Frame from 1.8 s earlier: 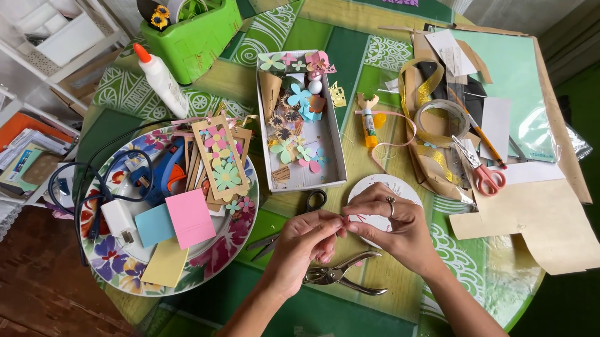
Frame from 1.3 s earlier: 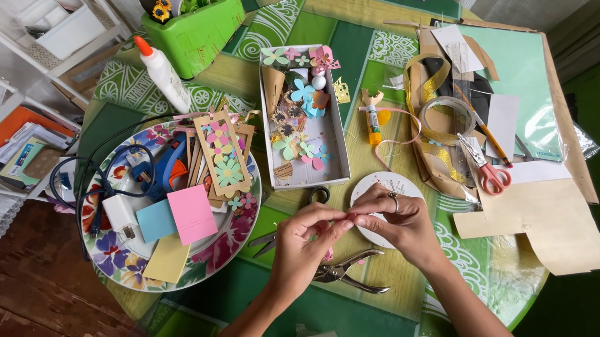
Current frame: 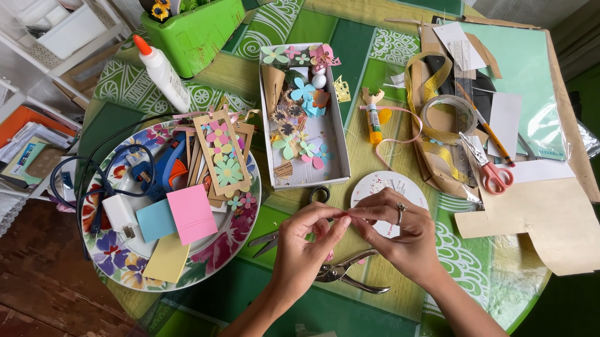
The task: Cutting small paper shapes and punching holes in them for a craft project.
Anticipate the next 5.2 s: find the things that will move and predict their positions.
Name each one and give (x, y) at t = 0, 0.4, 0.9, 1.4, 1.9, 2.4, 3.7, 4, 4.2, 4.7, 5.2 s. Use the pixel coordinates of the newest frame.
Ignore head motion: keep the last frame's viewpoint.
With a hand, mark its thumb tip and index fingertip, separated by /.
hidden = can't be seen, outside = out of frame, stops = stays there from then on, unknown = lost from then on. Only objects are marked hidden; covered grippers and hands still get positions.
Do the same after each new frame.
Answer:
black-handled scissors: (286, 230) (286, 230) (286, 230) (286, 230) (286, 230) (286, 230) (305, 238) (307, 234) (294, 230) (303, 243) (303, 243)
tiny pink paper flower cutouts: (346, 214) (347, 215) (350, 216) (352, 217) (355, 220) (357, 230) (387, 231) stops
white CD with red writing: (389, 206) (389, 206) (389, 206) (389, 206) (389, 206) (389, 206) (389, 206) (389, 206) (389, 206) (399, 219) (392, 218)
thin pale pink ribbon: (413, 138) (413, 138) (413, 138) (413, 138) (413, 138) (413, 138) (413, 138) (413, 138) (413, 138) (418, 149) (410, 157)
left hand: (347, 223)/(350, 220) (345, 224)/(352, 217) (337, 215)/(353, 224) (346, 224)/(353, 226) (346, 221)/(351, 223) (352, 232)/(359, 232) (346, 225)/(349, 215) (341, 229)/(341, 217) (322, 220)/(325, 204) (361, 242)/(354, 206) (364, 227)/(358, 216)
right hand: (352, 222)/(349, 215) (355, 217)/(356, 213) (359, 216)/(355, 216) (357, 218)/(353, 220) (357, 218)/(355, 220) (358, 221)/(358, 225) (395, 188)/(391, 181) (379, 189)/(380, 181) (379, 188)/(379, 172) (385, 179)/(381, 178) (417, 153)/(418, 152)

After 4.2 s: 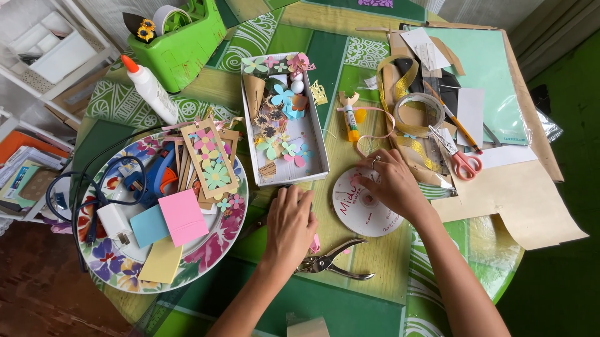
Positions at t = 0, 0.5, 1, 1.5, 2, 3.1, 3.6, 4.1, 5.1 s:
small pink paper with flower-shaped holes: (314, 245) (314, 245) (314, 245) (314, 245) (314, 245) (313, 241) (309, 198) (311, 195) (321, 190)
white CD with red writing: (368, 200) (378, 206) (370, 206) (322, 158) (326, 165) (354, 199) stops
thin pale pink ribbon: (386, 135) (384, 138) (360, 136) stops
left hand: (308, 214)/(310, 199) (345, 232)/(336, 199) (346, 216)/(340, 207) (290, 182)/(288, 176) (293, 184)/(290, 176) (312, 245)/(304, 247) (301, 198)/(304, 199) (306, 198)/(310, 192) (309, 198)/(308, 195)
right hand: (358, 181)/(358, 166) (363, 171)/(359, 171) (388, 144)/(389, 143) (355, 193)/(350, 188) (344, 201)/(341, 193) (364, 176)/(365, 157) (331, 202)/(319, 192) (322, 211)/(316, 208) (333, 197)/(332, 197)

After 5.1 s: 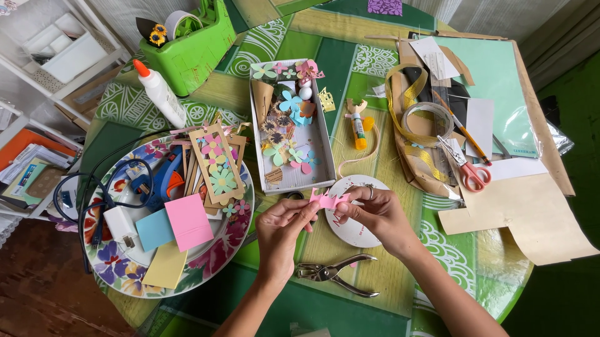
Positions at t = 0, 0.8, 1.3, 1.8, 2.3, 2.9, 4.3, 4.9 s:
small pink paper with flower-shaped holes: (328, 200) (334, 205) (336, 212) (330, 217) (325, 211) (334, 218) (332, 226) (335, 220)
left hand: (316, 208)/(314, 204) (330, 212)/(331, 206) (331, 216)/(337, 212) (322, 215)/(330, 218) (321, 213)/(328, 210) (331, 221)/(335, 219) (330, 226)/(332, 217) (335, 226)/(336, 218)
right hand: (340, 208)/(339, 207) (337, 210)/(331, 211) (337, 214)/(335, 211) (337, 221)/(328, 214) (349, 228)/(325, 210) (341, 221)/(336, 215) stops

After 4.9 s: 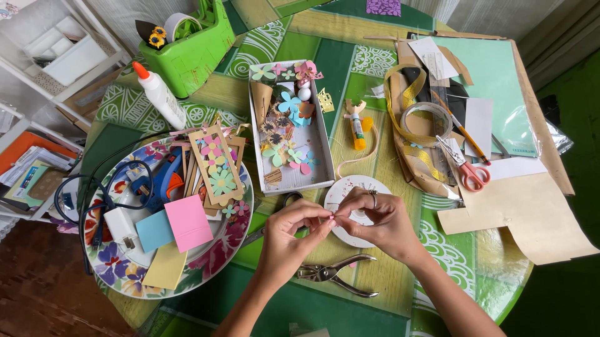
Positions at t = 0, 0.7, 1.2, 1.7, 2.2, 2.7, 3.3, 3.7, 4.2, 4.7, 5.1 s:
small pink paper with flower-shaped holes: (333, 219) (343, 218) (334, 209) (337, 210) (336, 205) (333, 206) (336, 211) (349, 194) (335, 207) stops
left hand: (333, 225)/(334, 218) (318, 224)/(320, 226) (326, 222)/(332, 220) (324, 218)/(333, 228) (325, 219)/(329, 214) (321, 212)/(325, 212) (335, 223)/(325, 219) (312, 209)/(320, 207) (326, 216)/(330, 202) (313, 207)/(318, 200) (333, 218)/(340, 206)
right hand: (337, 223)/(335, 218) (355, 212)/(349, 211) (354, 200)/(360, 185) (340, 213)/(332, 218) (332, 217)/(333, 216) (340, 204)/(334, 216) (337, 219)/(337, 214) (355, 194)/(351, 198) (337, 210)/(337, 212) (348, 199)/(344, 196) (348, 199)/(344, 196)

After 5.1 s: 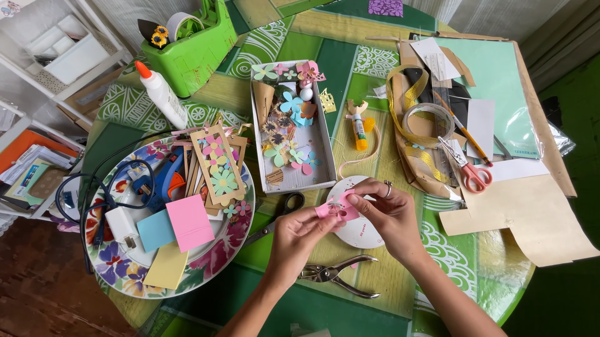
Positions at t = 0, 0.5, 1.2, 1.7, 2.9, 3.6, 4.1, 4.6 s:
small pink paper with flower-shaped holes: (337, 210) (337, 225) (331, 217) (332, 220) (383, 160) (330, 195) (300, 187) (288, 178)
metal hole punch: (331, 273) (331, 273) (331, 273) (331, 273) (331, 273) (331, 273) (330, 280) (357, 246)
white box of paper flowers: (292, 126) (292, 126) (292, 126) (292, 126) (290, 128) (288, 157) stops
left hand: (337, 219)/(344, 208) (329, 219)/(335, 206) (323, 213)/(328, 205) (322, 212)/(330, 202) (311, 200)/(308, 181) (322, 204)/(317, 193) (289, 191)/(291, 181) (279, 190)/(279, 173)
right hand: (352, 200)/(348, 198) (344, 208)/(337, 207) (344, 207)/(337, 208) (343, 213)/(341, 210) (395, 164)/(393, 161) (341, 197)/(346, 192) (339, 314)/(351, 283) (368, 256)/(355, 265)

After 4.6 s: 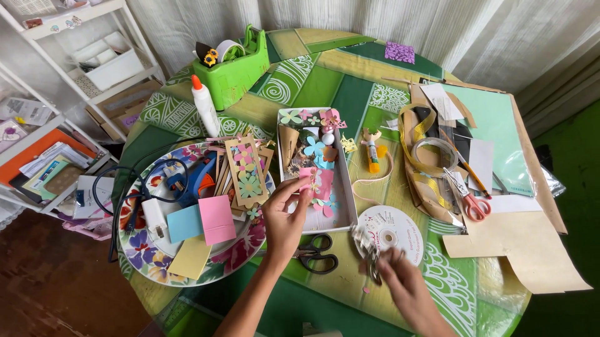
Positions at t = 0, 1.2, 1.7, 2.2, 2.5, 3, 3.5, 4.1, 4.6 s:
small pink paper with flower-shaped holes: (317, 183) (331, 198) stops
metal hole punch: (369, 253) (355, 221) (355, 222) (358, 218) (358, 219) (359, 219) (354, 221) stops
left hand: (308, 192)/(310, 178) (335, 208)/(330, 190) (336, 209)/(330, 191) (335, 206)/(332, 191) (340, 210)/(339, 195) (342, 210)/(342, 196) (336, 207)/(334, 195) (332, 207)/(330, 198) (337, 209)/(338, 195)
right hand: (380, 263)/(366, 271) (349, 231)/(357, 237) (348, 231)/(357, 239) (352, 226)/(353, 237) (351, 226)/(350, 242) (351, 225)/(356, 237) (349, 229)/(349, 241) stops

